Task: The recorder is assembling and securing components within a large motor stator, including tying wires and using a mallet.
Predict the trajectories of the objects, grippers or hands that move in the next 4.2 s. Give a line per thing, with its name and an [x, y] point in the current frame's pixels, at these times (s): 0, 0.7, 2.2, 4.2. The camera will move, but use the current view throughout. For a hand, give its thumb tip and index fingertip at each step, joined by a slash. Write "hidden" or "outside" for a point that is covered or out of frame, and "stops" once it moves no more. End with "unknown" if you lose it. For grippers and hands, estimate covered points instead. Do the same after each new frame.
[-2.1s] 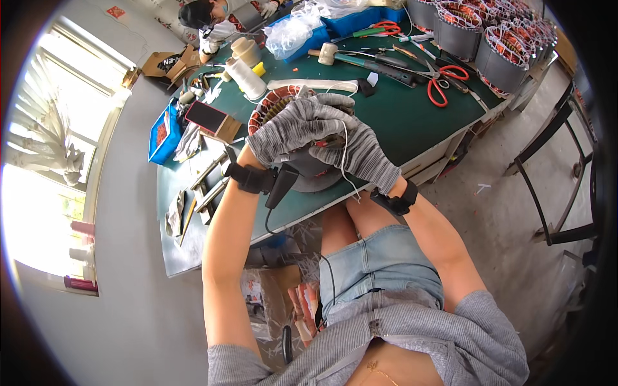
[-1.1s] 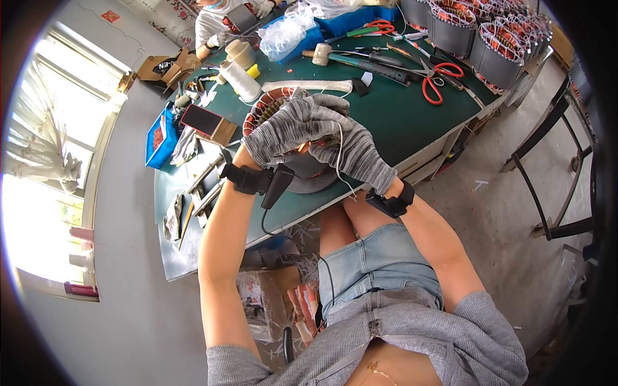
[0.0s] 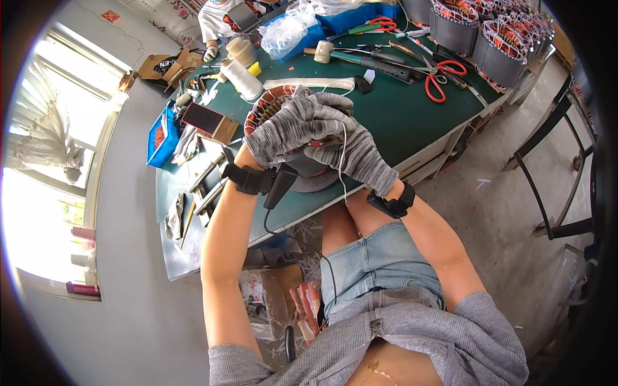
white mallet with teal handle: [350, 58] [350, 58] [350, 58] outside
red lighter: [319, 143] [319, 143] [327, 117] [285, 70]
piece of white string: [342, 159] [340, 164] [190, 293] hidden
left hand: [337, 132]/[348, 127] [335, 132]/[346, 127] [154, 335]/[148, 335] [270, 157]/[250, 162]
right hand: [312, 148]/[311, 115] [314, 146]/[309, 116] [315, 126]/[326, 106] outside

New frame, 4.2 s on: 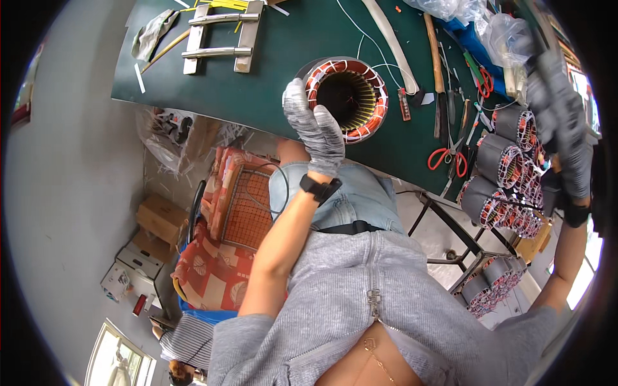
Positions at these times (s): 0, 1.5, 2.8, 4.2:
motor stator with laced copper windings: [345, 99] [349, 94] [362, 86] [359, 97]
white mallet with teal handle: [537, 39] [537, 61] hidden [412, 70]
left hand: [314, 106]/[291, 83] [288, 107]/[270, 91] [303, 96]/[289, 78] [277, 102]/[271, 88]
right hand: [537, 101]/[528, 73] [504, 142]/[494, 111] [506, 135]/[508, 111] [469, 163]/[459, 150]

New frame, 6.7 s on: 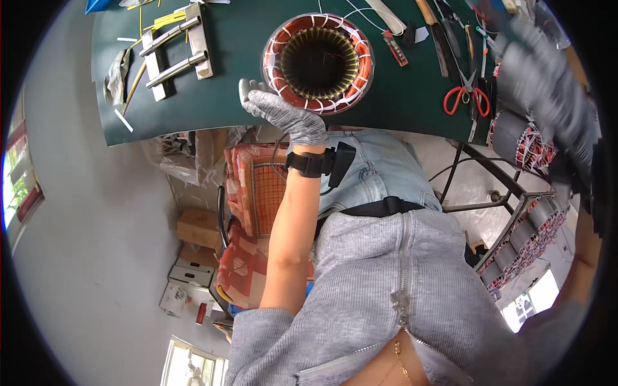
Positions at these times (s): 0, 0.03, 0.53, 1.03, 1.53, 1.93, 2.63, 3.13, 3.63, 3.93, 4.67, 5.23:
motor stator with laced copper windings: [318, 63] [310, 67] [352, 52] [329, 59] [324, 59] [328, 54] [330, 66] [338, 51] stops
white mallet with teal handle: [491, 17] [487, 19] [431, 45] [379, 75] [392, 77] [386, 75] outside outside stops
long white plastic stick: [388, 15] [388, 15] [388, 15] [388, 15] [388, 15] [388, 15] [388, 15] [388, 15] [388, 15] [388, 15] outside outside
beige round shaping plug: hidden hidden hidden hidden hidden hidden hidden hidden hidden hidden outside [327, 66]
left hand: [250, 94]/[249, 81] [257, 88]/[254, 76] [271, 84]/[265, 70] [263, 77]/[261, 63] [256, 82]/[248, 66] [259, 74]/[251, 57] [284, 86]/[289, 68] outside unknown
right hand: [503, 84]/[484, 36] [520, 73]/[506, 28] [566, 84]/[555, 46] [512, 122]/[496, 89] [461, 164]/[453, 140] [435, 151]/[440, 127] [407, 12]/outside [413, 88]/[409, 82] [397, 50]/[402, 48] [383, 49]/[389, 48] [371, 6]/outside outside

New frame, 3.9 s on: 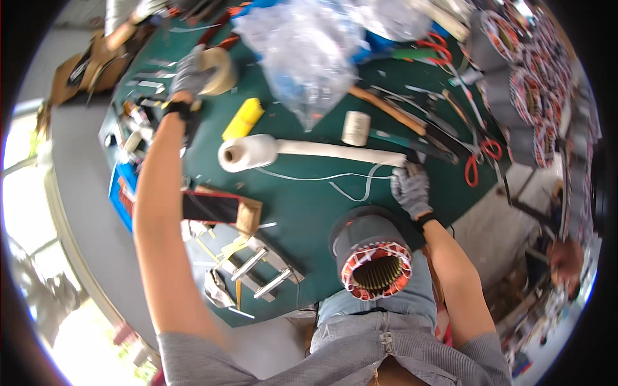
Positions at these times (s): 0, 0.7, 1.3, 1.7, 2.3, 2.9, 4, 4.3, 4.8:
white mallet with teal handle: [388, 137] [388, 137] [388, 137] [388, 137] [388, 137] [391, 137] [322, 120] [365, 154] [402, 214]
long white plastic stick: [340, 152] [336, 146] [317, 149] [373, 168] [355, 195] [255, 329] [357, 336] [350, 339] [367, 314]
beige round shaping plug: [216, 70] [314, 290] [380, 272] [385, 274] [383, 274] [391, 282] stops
left hand: [223, 64]/[208, 42] [325, 318]/[273, 296] [394, 286]/[386, 271] [399, 288]/[398, 271] [406, 278]/[397, 269] [258, 338]/[261, 307] [378, 327]/[372, 313] [368, 345]/[370, 322] [423, 304]/[421, 283]
right hand: [397, 177]/[400, 171] [370, 165]/[362, 155] [346, 158]/[340, 137] [419, 190]/[408, 170] [410, 205]/[401, 200] [394, 147]/[387, 129] [363, 166]/[365, 175] [403, 193]/[385, 191] [416, 221]/[415, 205]

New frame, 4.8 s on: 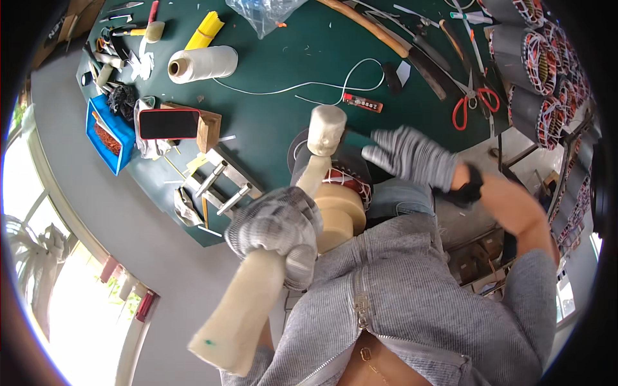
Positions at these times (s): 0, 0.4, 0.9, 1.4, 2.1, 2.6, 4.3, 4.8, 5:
motor stator with laced copper windings: [340, 174] [340, 174] [323, 178] stops
white mallet with teal handle: [353, 139] [368, 69] [348, 129] [326, 105] [298, 122] [273, 139] [352, 33] [341, 133] [355, 87]
long white plastic stick: [264, 261] [284, 287] [325, 223] [229, 259] [217, 275] [224, 286] [243, 281] [253, 263] [241, 267]
left hand: [350, 258]/[355, 230] [336, 267]/[336, 234] [329, 235]/[318, 208] [265, 254]/[255, 246] [212, 248]/[243, 249] [225, 267]/[253, 266] [258, 280]/[269, 268] [268, 276]/[286, 252] [283, 271]/[307, 238]
right hand: [373, 150]/[376, 131] [392, 121]/[386, 98] [362, 152]/[357, 142] [345, 134]/[338, 123] [361, 25]/[338, 16] [318, 127]/[297, 113] [360, 86]/[356, 78] [371, 142]/[371, 126] [380, 123]/[376, 109]

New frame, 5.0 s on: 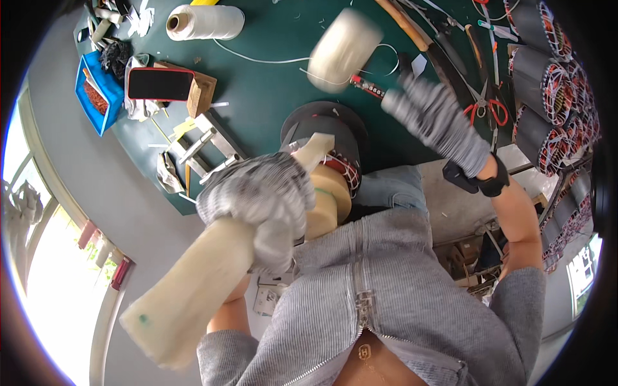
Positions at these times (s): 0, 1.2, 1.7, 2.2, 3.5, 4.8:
motor stator with laced copper windings: [331, 158] [312, 160] stops
white mallet with teal handle: [372, 69] [336, 98] [281, 63] hidden [369, 125] [393, 93]
long white plastic stick: [224, 249] [167, 264] [196, 268] [217, 283] [230, 263] [264, 63]
beige round shaping plug: [324, 201] [324, 201] [324, 201] [324, 201] [324, 201] [320, 180]
dark round turntable base: [323, 118] [304, 126] stops
left hand: [272, 259]/[301, 223] [163, 242]/[180, 235] [198, 223]/[231, 225] [222, 261]/[243, 243] [278, 246]/[273, 233] [346, 213]/[352, 199]
right hand: [391, 111]/[388, 97] [349, 127]/[342, 116] [344, 57]/[327, 47] [317, 87]/[305, 79] [377, 144]/[375, 121] [348, 79]/[340, 76]

